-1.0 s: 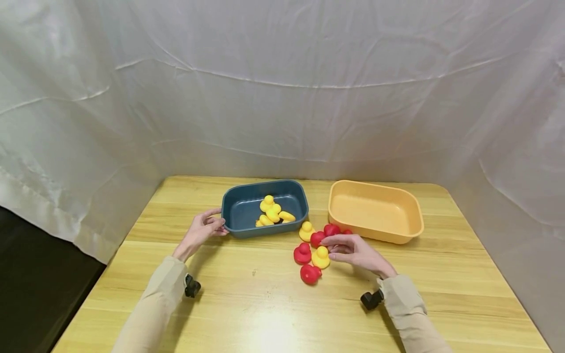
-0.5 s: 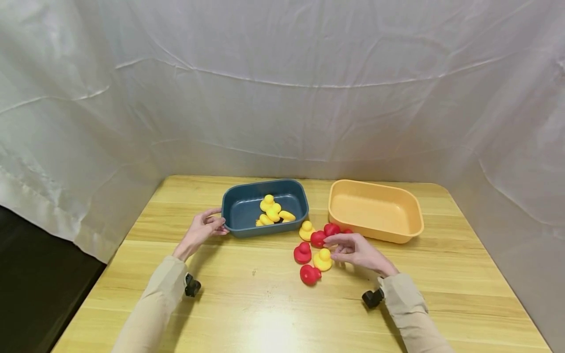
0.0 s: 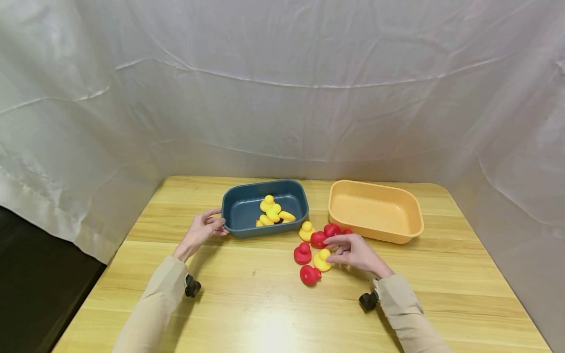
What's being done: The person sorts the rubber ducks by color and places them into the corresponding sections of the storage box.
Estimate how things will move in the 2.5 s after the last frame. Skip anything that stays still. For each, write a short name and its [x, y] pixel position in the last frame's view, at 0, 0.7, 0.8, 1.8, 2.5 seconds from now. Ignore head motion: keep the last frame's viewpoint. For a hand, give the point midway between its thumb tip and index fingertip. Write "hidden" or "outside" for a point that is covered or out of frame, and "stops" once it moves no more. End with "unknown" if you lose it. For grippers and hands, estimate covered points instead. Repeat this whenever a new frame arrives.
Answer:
yellow rubber duck: [323, 260] [323, 259] [323, 258] [320, 234] hidden
right hand: [327, 253] [326, 255] [326, 253] [322, 230] unknown

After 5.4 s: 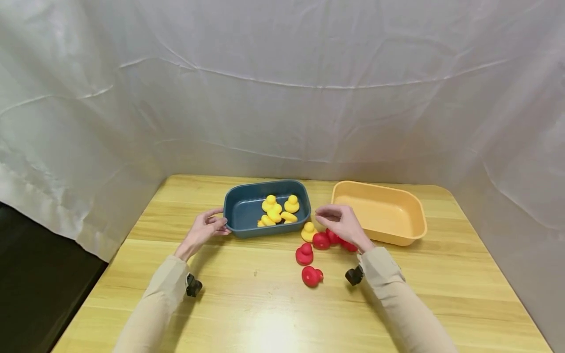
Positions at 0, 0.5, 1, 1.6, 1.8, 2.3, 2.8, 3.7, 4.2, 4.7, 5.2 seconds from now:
right hand: [317, 216] [316, 224] [315, 226] [312, 227] [311, 228] [310, 233] [308, 235] [308, 236] [307, 236] [306, 233] [300, 223]

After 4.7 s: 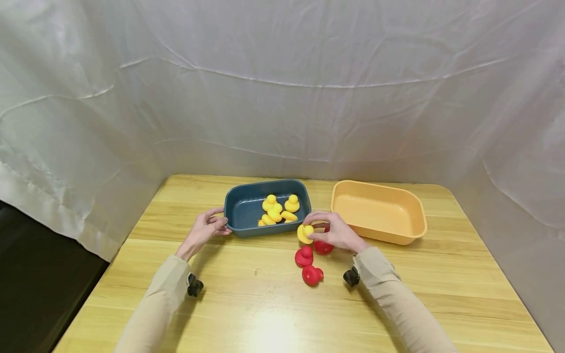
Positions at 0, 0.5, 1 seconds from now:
yellow rubber duck: [305, 233] [300, 225] [292, 216]
right hand: [306, 232] [300, 223] [292, 212]

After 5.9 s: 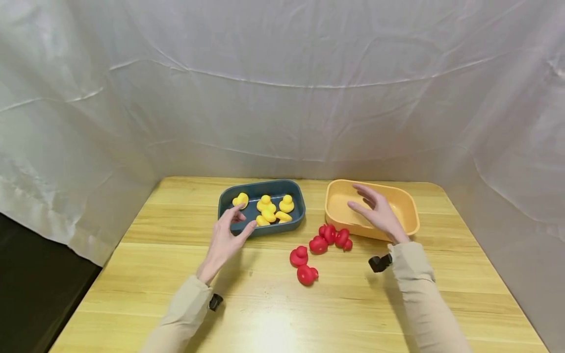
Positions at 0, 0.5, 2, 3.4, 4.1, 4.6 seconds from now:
red rubber duck: [298, 257] [298, 257] [300, 255] [296, 247] [300, 230] [309, 216]
left hand: [253, 214] [282, 227] [305, 251] [299, 245] [302, 226] [314, 212]
right hand: [352, 195] [409, 200] [412, 213] stops

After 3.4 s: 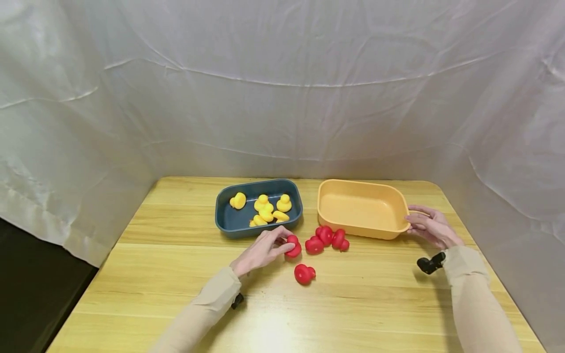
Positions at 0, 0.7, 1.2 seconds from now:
red rubber duck: [293, 246] [297, 229] [306, 216]
left hand: [296, 244] [299, 225] [311, 211]

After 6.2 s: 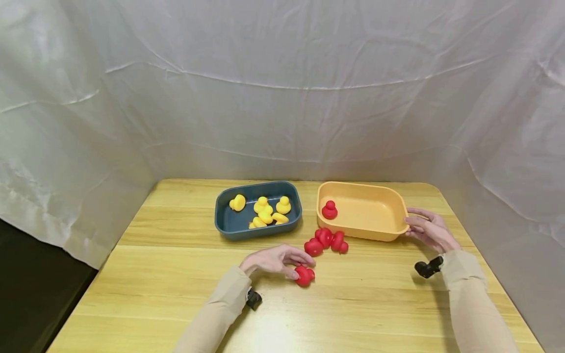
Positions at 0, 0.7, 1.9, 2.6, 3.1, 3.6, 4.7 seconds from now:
red rubber duck: [305, 277] [305, 276] [303, 258] [312, 236] [321, 223] [328, 214] [335, 211]
left hand: [308, 270] [309, 272] [310, 257] [315, 234] [323, 221] [331, 212] [342, 207]

